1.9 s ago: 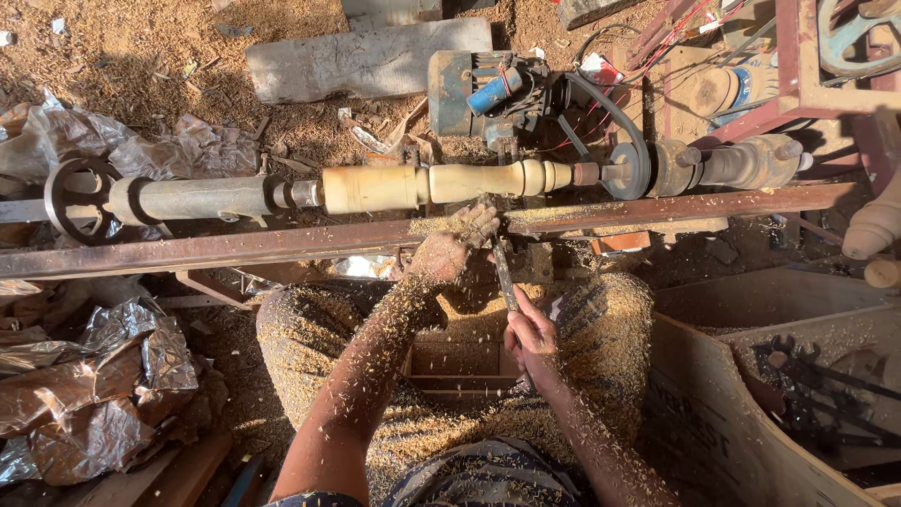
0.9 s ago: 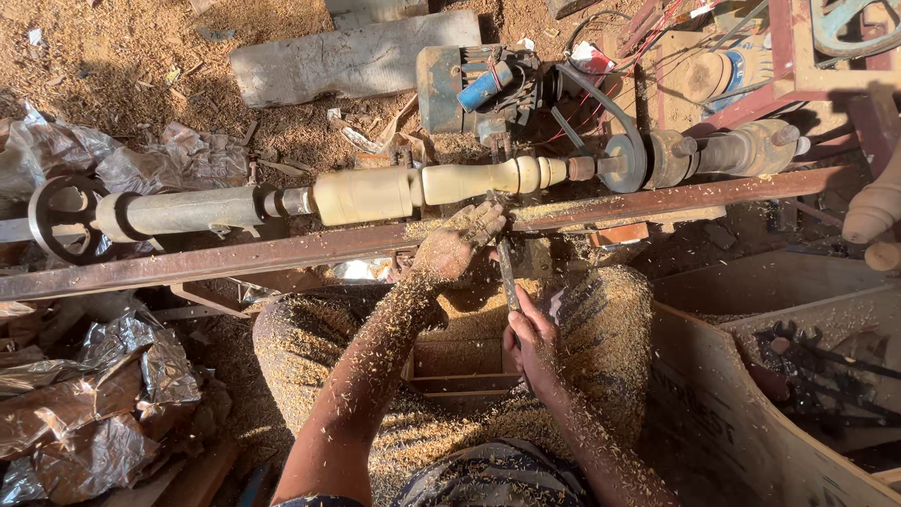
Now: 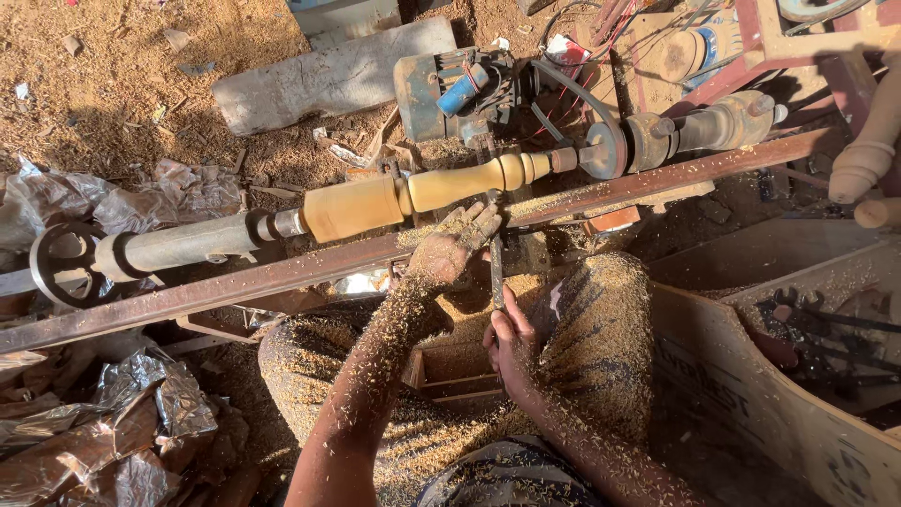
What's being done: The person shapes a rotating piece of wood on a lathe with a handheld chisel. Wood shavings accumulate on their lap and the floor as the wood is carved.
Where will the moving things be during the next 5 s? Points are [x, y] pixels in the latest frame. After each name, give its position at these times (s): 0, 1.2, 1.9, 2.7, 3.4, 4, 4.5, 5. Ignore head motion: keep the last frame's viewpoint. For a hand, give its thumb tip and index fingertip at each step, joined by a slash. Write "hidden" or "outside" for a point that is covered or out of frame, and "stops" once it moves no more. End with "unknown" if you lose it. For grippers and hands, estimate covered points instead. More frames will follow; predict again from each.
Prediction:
long metal chisel: [497, 277] [498, 280] [503, 282] [505, 279] [501, 279] [487, 281] [480, 281] [474, 281]
left hand: [471, 275]/[479, 257] [483, 260]/[488, 221] [483, 258]/[494, 220] [474, 254]/[492, 216] [469, 256]/[484, 217] [447, 260]/[463, 223] [432, 254]/[451, 220] [435, 264]/[452, 223]
right hand: [495, 316]/[505, 286] [508, 317]/[512, 286] [511, 321]/[515, 290] [515, 314]/[518, 283] [514, 315]/[516, 283] [503, 315]/[500, 285] [497, 317]/[494, 287] [490, 318]/[488, 288]

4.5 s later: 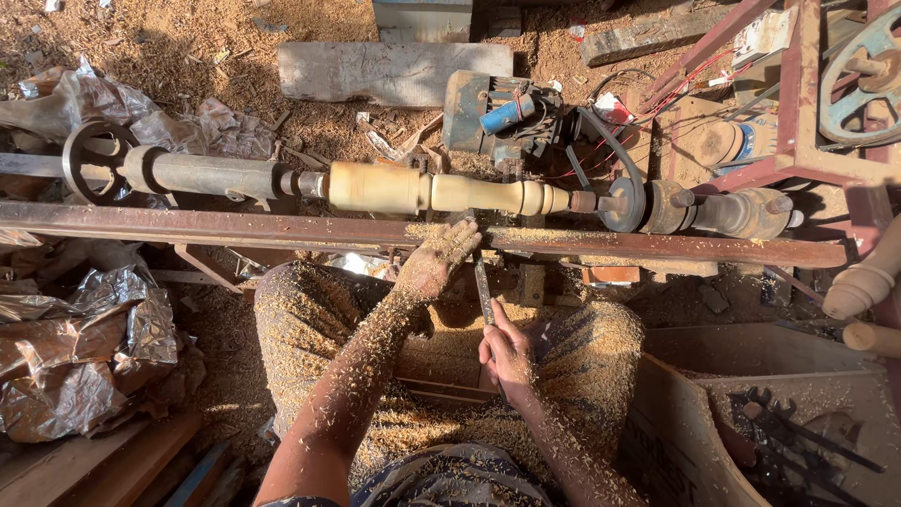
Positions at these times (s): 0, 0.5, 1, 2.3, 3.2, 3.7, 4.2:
left hand: [445, 252]/[473, 226] [445, 263]/[474, 229] [443, 261]/[471, 228] [440, 262]/[471, 234] [447, 262]/[475, 227] [449, 256]/[476, 225] [465, 252]/[477, 223]
right hand: [490, 329]/[494, 301] [482, 328]/[488, 300] [472, 328]/[481, 300] [473, 334]/[481, 308] [483, 329]/[488, 298] [485, 325]/[490, 297] [493, 326]/[499, 298]

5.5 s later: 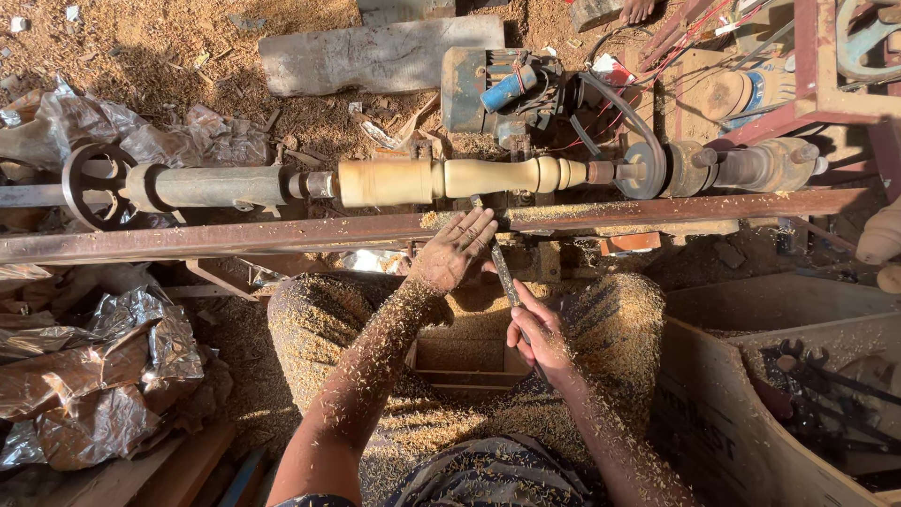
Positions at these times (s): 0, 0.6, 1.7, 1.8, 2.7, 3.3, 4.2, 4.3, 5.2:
left hand: [482, 262]/[494, 220] [479, 253]/[496, 218] [498, 261]/[505, 218] [492, 258]/[505, 220] [500, 258]/[513, 218] [505, 260]/[517, 216] [513, 263]/[526, 218] [511, 260]/[527, 217] [507, 258]/[529, 220]

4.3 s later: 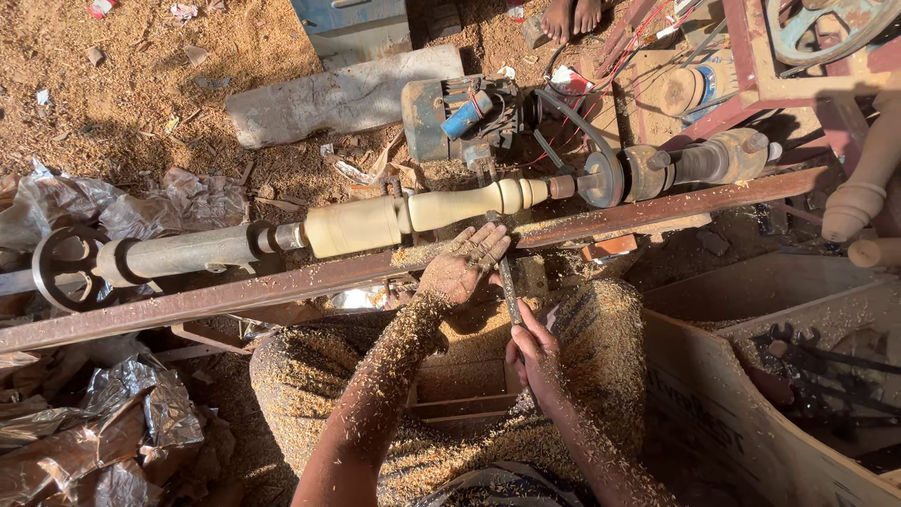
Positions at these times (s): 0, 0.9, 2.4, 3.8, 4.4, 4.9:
long metal chisel: [510, 293] [504, 294] [501, 290] [492, 293] [491, 294] [485, 289]
left hand: [499, 281]/[508, 237] [495, 279]/[510, 239] [489, 274]/[498, 234] [469, 270]/[483, 234] [462, 270]/[477, 234] [453, 273]/[470, 233]
right hand: [517, 330]/[519, 301] [502, 331]/[508, 298] [506, 326]/[512, 295] [500, 327]/[501, 297] stops

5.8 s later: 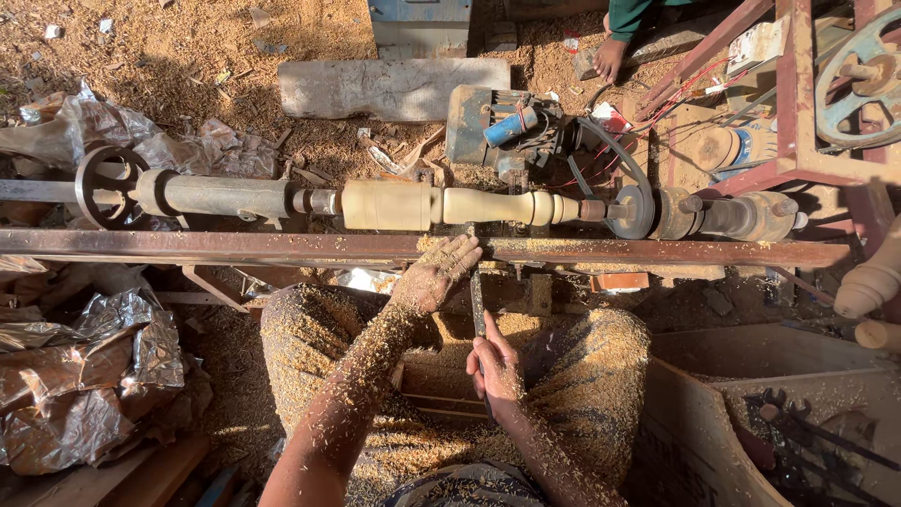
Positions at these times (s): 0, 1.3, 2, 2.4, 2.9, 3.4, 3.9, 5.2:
long metal chisel: [477, 304] [496, 304] [481, 307] [477, 308] [476, 308] [495, 306] [494, 307] [484, 307]
left hand: [453, 277]/[479, 245] [471, 276]/[496, 243] [457, 278]/[481, 248] [449, 279]/[476, 249] [447, 283]/[475, 250] [475, 277]/[499, 246] [466, 280]/[494, 247] [455, 284]/[476, 247]
right hand: [477, 340]/[485, 313] [499, 340]/[504, 312] [485, 344]/[490, 314] [480, 345]/[485, 317] [479, 344]/[485, 315] [498, 342]/[504, 314] [497, 343]/[503, 312] [492, 344]/[496, 314]

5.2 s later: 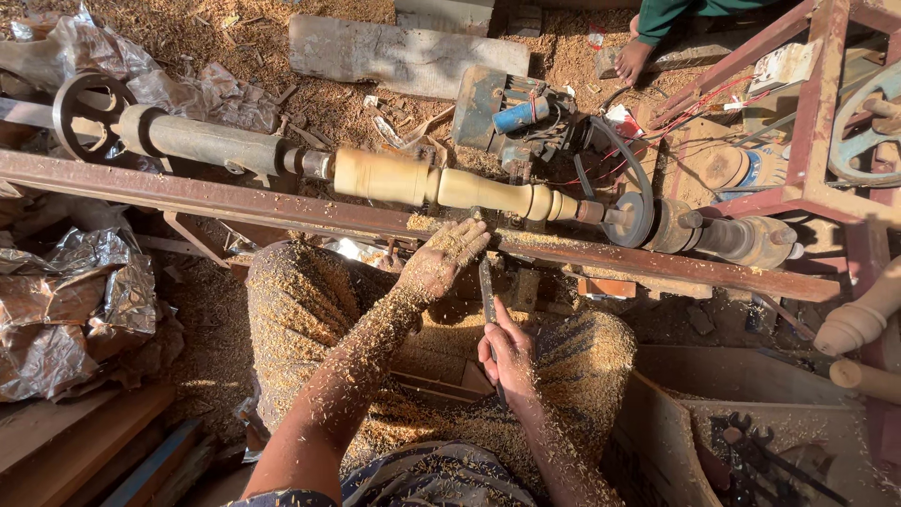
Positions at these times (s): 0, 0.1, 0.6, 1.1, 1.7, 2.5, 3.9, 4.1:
left hand: [460, 265]/[487, 230] [455, 266]/[485, 231] [452, 261]/[483, 230] [470, 263]/[500, 228] [477, 263]/[505, 228] [485, 258]/[506, 230] [461, 240]/[485, 214] [462, 253]/[483, 215]

